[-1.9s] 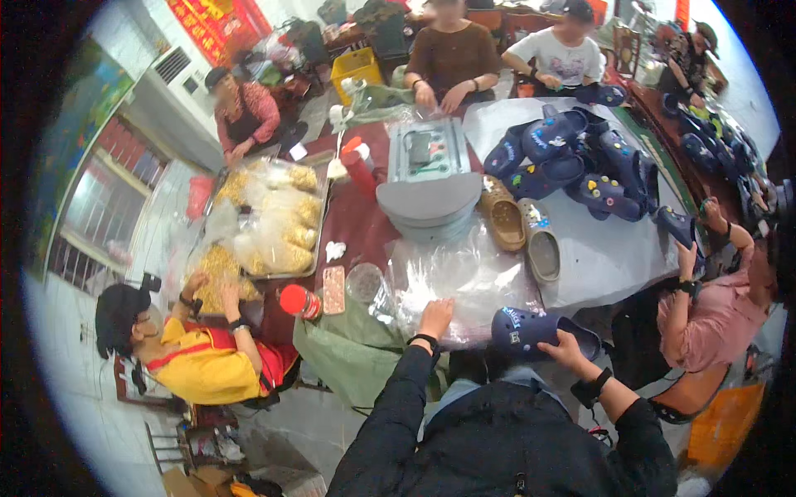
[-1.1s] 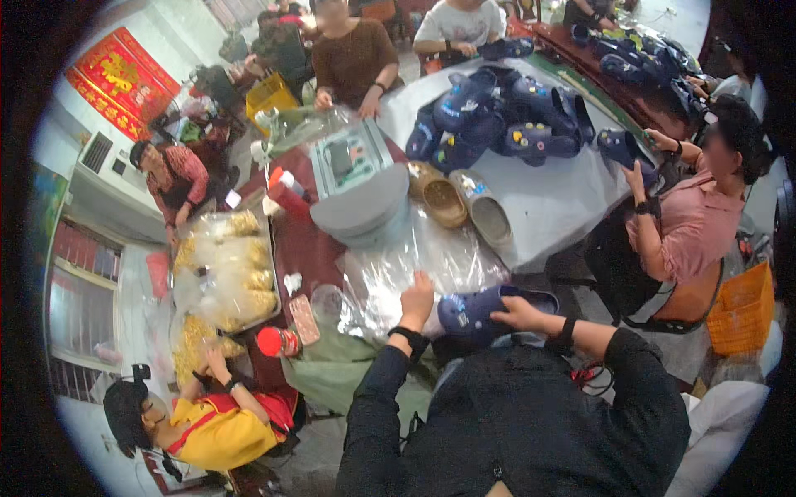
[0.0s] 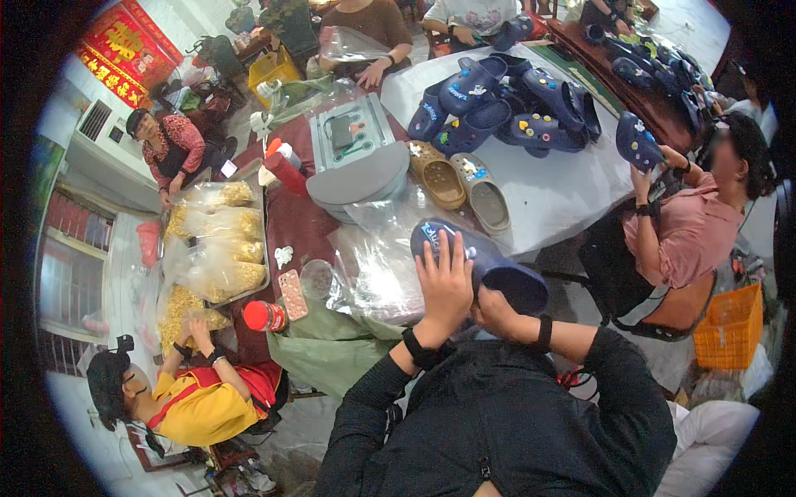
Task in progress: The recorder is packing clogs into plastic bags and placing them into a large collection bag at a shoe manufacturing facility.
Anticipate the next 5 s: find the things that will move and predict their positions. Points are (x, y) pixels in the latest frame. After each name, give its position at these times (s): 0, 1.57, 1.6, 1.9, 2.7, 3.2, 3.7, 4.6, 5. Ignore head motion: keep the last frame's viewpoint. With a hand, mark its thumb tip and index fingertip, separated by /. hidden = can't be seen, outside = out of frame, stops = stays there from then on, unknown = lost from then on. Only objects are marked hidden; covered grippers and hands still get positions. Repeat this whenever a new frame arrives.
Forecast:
navy clog with blue lettering: (479, 266) (375, 196) (376, 197) (382, 205) (380, 185) (356, 191) (351, 202) (354, 189) (349, 191)
navy clog with white charm: (473, 87) (473, 87) (473, 87) (473, 87) (473, 87) (473, 87) (474, 89) (478, 231) (416, 235)
clear plastic bag: (404, 242) (362, 179) (366, 179) (357, 181) (364, 179) (361, 171) (363, 189) (356, 180) (354, 181)
left hand: (468, 263)/(457, 235) (392, 214)/(389, 198) (392, 214)/(389, 199) (380, 207)/(363, 195) (385, 193)/(380, 179) (383, 206)/(342, 209) (376, 228)/(343, 223) (388, 216)/(354, 203) (388, 228)/(357, 210)
right hand: (470, 305)/(474, 294) (382, 248)/(368, 237) (382, 249)/(368, 237) (397, 243)/(385, 237) (412, 214)/(420, 192) (388, 226)/(390, 205) (492, 91)/(499, 74) (483, 204)/(476, 217) (425, 210)/(413, 217)

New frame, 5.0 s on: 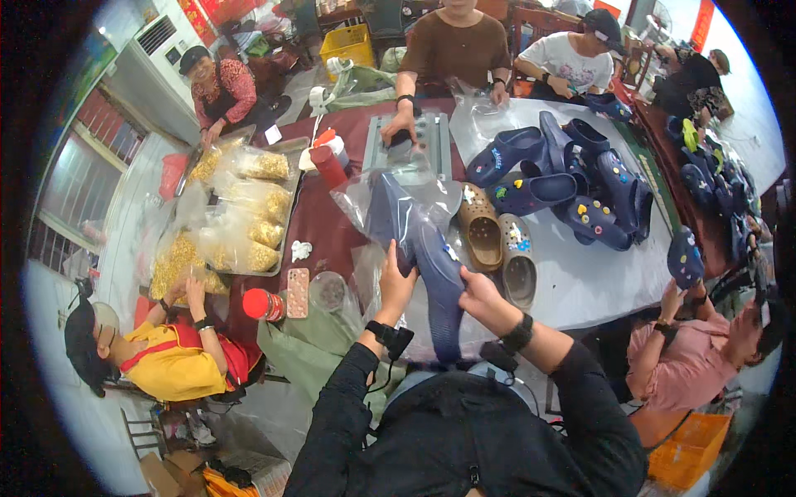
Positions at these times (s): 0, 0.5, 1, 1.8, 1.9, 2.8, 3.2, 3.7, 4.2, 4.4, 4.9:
navy clog with blue lettering: (389, 217) (383, 216) (383, 219) (380, 223) (384, 220) (393, 235) (357, 240) (359, 314) (376, 330) (403, 328) (424, 320)
navy clog with white charm: (440, 286) (439, 289) (433, 273) (428, 264) (431, 261) (422, 229) (385, 229) (390, 298) (406, 315) (432, 315) (457, 314)
clear plastic bag: (398, 209) (398, 213) (398, 208) (399, 220) (402, 217) (406, 224) (388, 236) (387, 308) (401, 325) (431, 325) (445, 321)
left hand: (415, 268)/(391, 240) (403, 266)/(383, 238) (417, 275)/(387, 244) (426, 284)/(391, 252) (430, 280)/(395, 249) (375, 240)/(382, 245) (334, 257)/(336, 265) (318, 310)/(321, 320) (345, 317)/(350, 326) (372, 312)/(375, 323) (397, 303)/(397, 313)
right hand: (458, 266)/(444, 268) (453, 270)/(440, 273) (440, 256)/(428, 257) (447, 232)/(459, 227) (440, 222)/(451, 218) (458, 197)/(464, 208) (455, 189)/(462, 205) (468, 251)/(480, 261) (481, 284)/(488, 287) (509, 286)/(513, 293) (504, 308)/(512, 313)

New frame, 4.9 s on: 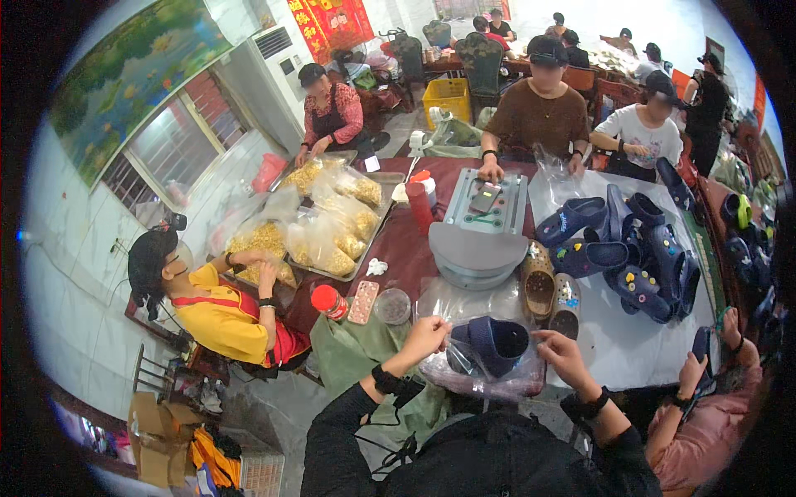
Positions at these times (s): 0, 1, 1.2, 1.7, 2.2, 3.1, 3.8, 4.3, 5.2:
navy clog with blue lettering: (470, 343) (475, 351) (476, 349) (479, 344) (486, 363) (481, 376) (479, 375) (482, 372) (501, 362)
navy clog with white charm: (499, 344) (498, 348) (500, 346) (506, 342) (503, 353) (501, 356) (498, 364) (501, 369) (517, 356)
clear plastic bag: (488, 348) (483, 355) (484, 354) (489, 354) (494, 365) (490, 372) (489, 372) (489, 371) (509, 359)
left hand: (451, 323)/(448, 333) (466, 332)/(462, 342) (465, 331)/(462, 339) (465, 327)/(462, 337) (487, 358)/(492, 323) (486, 387)/(498, 366) (487, 402)/(495, 393) (493, 419)/(492, 415) (492, 372)/(487, 386)
right hand: (541, 347)/(547, 354) (488, 353)/(522, 342) (491, 351)/(521, 344) (506, 347)/(526, 329) (505, 351)/(519, 339) (514, 336)/(523, 342) (509, 354)/(522, 358) (516, 369)/(522, 365) (528, 368)/(541, 334)

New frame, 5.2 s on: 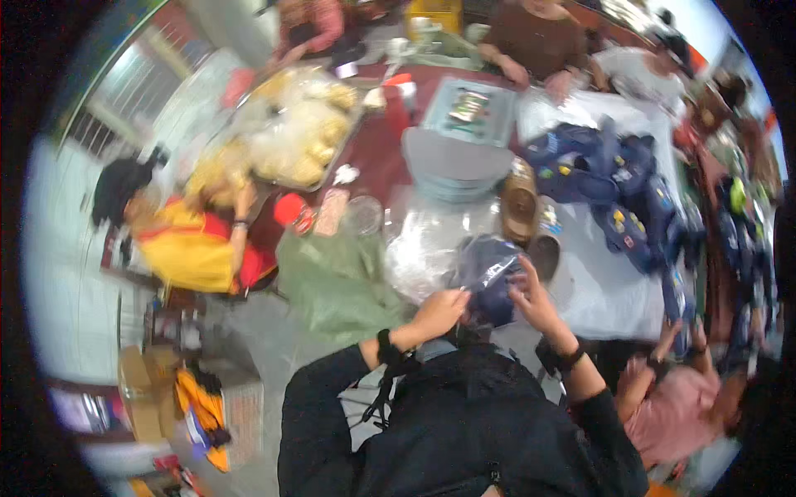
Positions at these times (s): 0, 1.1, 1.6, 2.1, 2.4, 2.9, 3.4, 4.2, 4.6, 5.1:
navy clog with blue lettering: (479, 283) (474, 279) (409, 293) (337, 302) (316, 302) hidden hidden hidden hidden hidden
navy clog with white charm: (496, 278) (509, 275) (450, 303) (351, 303) (333, 302) hidden hidden hidden hidden hidden
clear plastic bag: (488, 281) (492, 276) (426, 294) (341, 303) (323, 302) hidden hidden hidden hidden hidden
large green woven sack: (336, 283) (341, 280) (352, 278) (326, 284) (328, 279) (341, 289) (324, 266) stops
navy clog with colorful charms: (632, 168) (632, 168) (632, 168) (632, 168) (632, 168) (632, 168) (632, 168) (661, 211) (653, 220) (645, 215)
left hand: (469, 294)/(462, 308) (375, 301)/(376, 298) (349, 315)/(349, 312) (287, 329)/(292, 326) (274, 320)/(279, 317) (280, 312)/(285, 309) (388, 282)/(392, 278) (424, 288)/(437, 280) stops
right hand: (508, 293)/(523, 257) (567, 301)/(570, 275) (488, 317)/(486, 285) (347, 302)/(361, 290) (333, 318)/(347, 289) (401, 363)/(409, 355) (460, 325)/(466, 315) (651, 246)/(652, 248) (651, 240)/(647, 245) (650, 256)/(645, 252)

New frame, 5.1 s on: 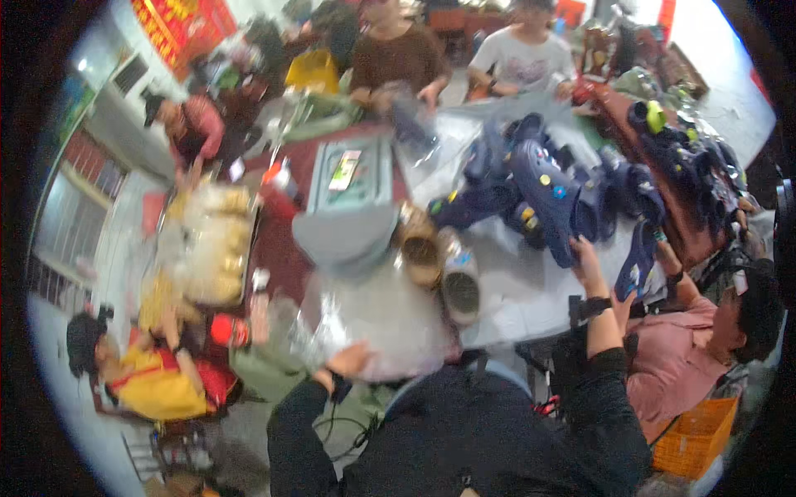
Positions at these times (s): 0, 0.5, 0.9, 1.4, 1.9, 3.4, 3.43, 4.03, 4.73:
navy clog with colorful charms: (550, 199) (423, 343) (421, 397) (397, 406) (403, 379) (396, 258) (396, 255) (397, 245) (369, 252)
clear plastic bag: (379, 323) (379, 323) (379, 323) (371, 319) (365, 324) (380, 214) (377, 212) (369, 225) (379, 237)
left hand: (364, 362)/(374, 353) (361, 334)/(365, 328) (380, 355)/(377, 336) (375, 336)/(375, 326) (367, 338)/(370, 330) (372, 273)/(375, 257) (370, 269)/(373, 253) (361, 278)/(349, 244) (369, 273)/(367, 249)
right hand: (572, 236)/(567, 233) (489, 344)/(482, 338) (488, 396)/(486, 391) (457, 407)/(454, 403) (448, 387)/(448, 382) (441, 299)/(441, 267) (441, 298)/(440, 267) (446, 281)/(444, 260) (414, 290)/(418, 261)

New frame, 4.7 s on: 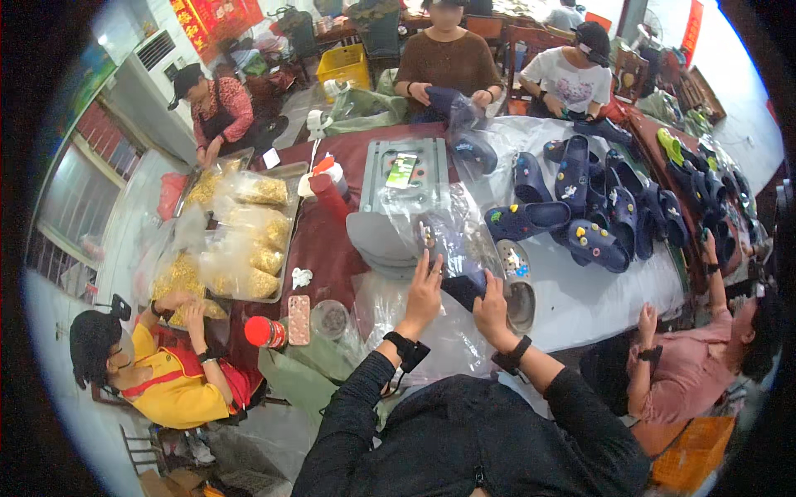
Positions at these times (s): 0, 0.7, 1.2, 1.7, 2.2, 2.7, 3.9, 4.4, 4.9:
navy clog with colorful charms: (453, 258) (416, 255) (388, 246) (383, 252) (385, 251) (392, 248) (408, 232) (427, 347) (423, 410)
clear plastic bag: (450, 242) (417, 249) (399, 249) (398, 259) (393, 264) (408, 243) (413, 233) (428, 354) (433, 408)
navy clog with yellow and pink charms: (595, 244) (595, 244) (595, 244) (595, 244) (578, 273) (495, 327) (431, 233) (445, 336) (439, 396)
left hand: (440, 278)/(441, 255) (407, 282)/(394, 262) (403, 292)/(381, 274) (396, 295)/(372, 279) (412, 295)/(383, 281) (424, 290)/(393, 273) (374, 244)/(368, 232) (411, 331)/(410, 339) (442, 400)/(441, 379)
right hand: (482, 297)/(489, 269) (425, 306)/(437, 270) (415, 302)/(404, 271) (573, 262)/(583, 250) (585, 274)/(580, 270) (504, 320)/(497, 324) (466, 242)/(466, 236) (459, 360)/(429, 297) (479, 395)/(439, 371)

